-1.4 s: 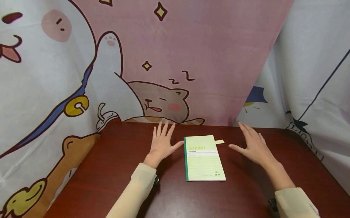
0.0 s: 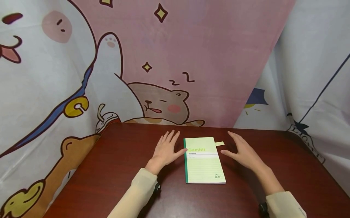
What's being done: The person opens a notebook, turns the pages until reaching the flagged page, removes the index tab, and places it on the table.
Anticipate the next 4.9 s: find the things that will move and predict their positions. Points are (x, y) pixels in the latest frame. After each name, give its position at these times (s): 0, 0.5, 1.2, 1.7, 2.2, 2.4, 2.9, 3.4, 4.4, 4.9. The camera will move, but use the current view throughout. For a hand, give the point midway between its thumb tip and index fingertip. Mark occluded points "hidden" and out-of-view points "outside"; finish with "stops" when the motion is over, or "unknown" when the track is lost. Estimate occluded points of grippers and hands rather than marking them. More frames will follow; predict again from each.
right hand: (230, 142) (227, 144) (223, 145) (222, 146) (220, 148) (219, 148) (218, 148) (220, 145) (211, 140) (199, 140)

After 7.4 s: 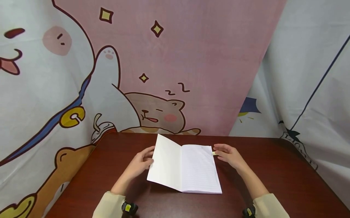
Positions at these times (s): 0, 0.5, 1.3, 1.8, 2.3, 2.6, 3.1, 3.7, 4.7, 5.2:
left hand: (158, 154) (155, 159) (153, 164) stops
right hand: (218, 149) (218, 150) (217, 152) (216, 154) (213, 155) (213, 152) (211, 148) (209, 144) (201, 142) (196, 144)

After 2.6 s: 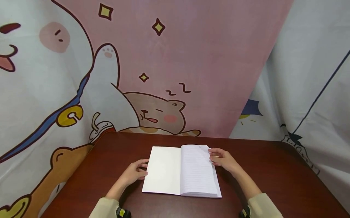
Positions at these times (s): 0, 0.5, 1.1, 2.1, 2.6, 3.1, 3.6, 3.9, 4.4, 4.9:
right hand: (213, 155) (211, 151) (209, 147) (201, 144) (196, 146) (192, 147) (185, 149) (182, 149) (176, 148) (173, 149)

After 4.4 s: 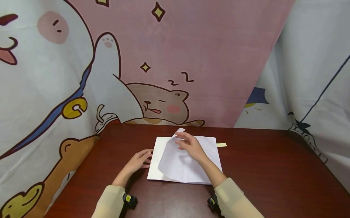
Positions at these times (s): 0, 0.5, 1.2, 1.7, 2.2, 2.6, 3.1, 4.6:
right hand: (180, 138) (177, 139) (185, 136) (199, 132) (212, 129) (217, 130) (220, 133) (222, 137)

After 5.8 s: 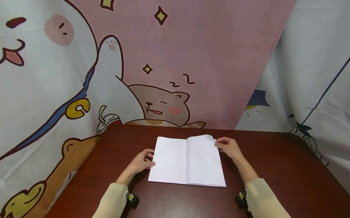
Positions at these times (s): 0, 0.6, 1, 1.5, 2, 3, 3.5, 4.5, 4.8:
right hand: (219, 143) (220, 141) (220, 142) (219, 142) (219, 142) (217, 139) (215, 137) (212, 135) (210, 134)

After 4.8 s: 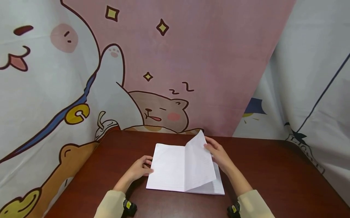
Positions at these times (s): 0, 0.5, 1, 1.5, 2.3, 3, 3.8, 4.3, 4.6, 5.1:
right hand: (208, 141) (205, 141) (200, 141) (195, 146) (183, 156) (173, 161) (173, 160) (191, 150) (201, 146) (212, 146)

